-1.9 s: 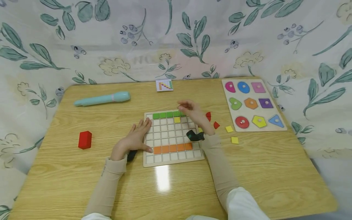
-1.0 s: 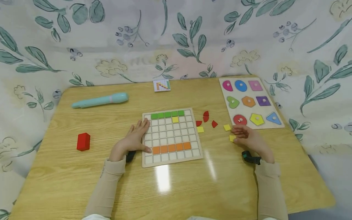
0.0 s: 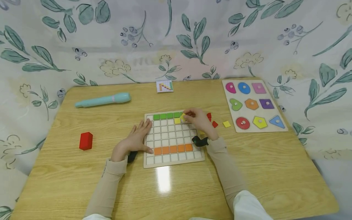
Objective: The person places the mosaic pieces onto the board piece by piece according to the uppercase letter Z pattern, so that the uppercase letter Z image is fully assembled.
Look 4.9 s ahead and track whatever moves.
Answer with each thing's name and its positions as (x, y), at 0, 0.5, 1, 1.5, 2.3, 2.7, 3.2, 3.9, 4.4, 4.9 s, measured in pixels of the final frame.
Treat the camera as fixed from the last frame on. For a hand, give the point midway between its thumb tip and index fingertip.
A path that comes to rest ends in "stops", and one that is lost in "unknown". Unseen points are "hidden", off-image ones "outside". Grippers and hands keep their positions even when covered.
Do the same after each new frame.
yellow square tile: (184, 118) (170, 126) stops
yellow square tile: (227, 124) (227, 124) (227, 124) (225, 123) (217, 119) (191, 117) (164, 133) stops
right hand: (180, 116) (165, 125) (180, 119) (223, 120) (210, 119) (187, 116) (161, 133) (174, 124) (199, 128) (197, 123)

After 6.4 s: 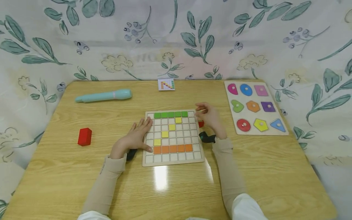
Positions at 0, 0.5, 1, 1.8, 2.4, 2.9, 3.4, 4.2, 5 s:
red quarter-circle tile: hidden (209, 114) (203, 113) (200, 117) (186, 115) (185, 117) stops
right hand: (191, 110) (207, 112) (198, 111) (194, 115) (179, 115) (177, 116) (177, 116) (203, 113) (203, 119)

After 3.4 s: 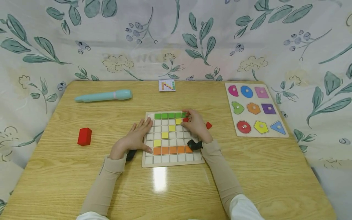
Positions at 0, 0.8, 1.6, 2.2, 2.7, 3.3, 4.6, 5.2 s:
red quarter-circle tile: (209, 125) (209, 125) (208, 123) (200, 119) (185, 124) (181, 126) stops
right hand: (178, 117) (204, 114) (203, 121) (195, 116) (180, 119) (179, 117) (176, 122) (180, 119)

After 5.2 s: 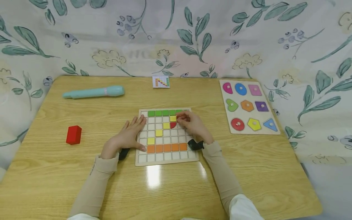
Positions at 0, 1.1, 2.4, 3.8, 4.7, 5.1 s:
red quarter-circle tile: hidden (196, 118) (194, 115) (166, 132) stops
right hand: (175, 118) (191, 116) (191, 112) (157, 131) (185, 119) (193, 122)

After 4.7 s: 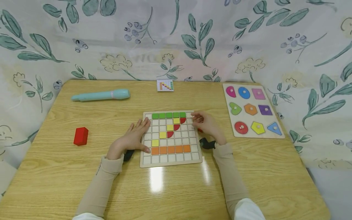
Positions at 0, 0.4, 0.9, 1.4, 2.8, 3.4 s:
red quarter-circle tile: (200, 130) (200, 130) (199, 125) (199, 123) (175, 126) hidden
right hand: (188, 120) (196, 124) (193, 123) (192, 122) (175, 123) unknown

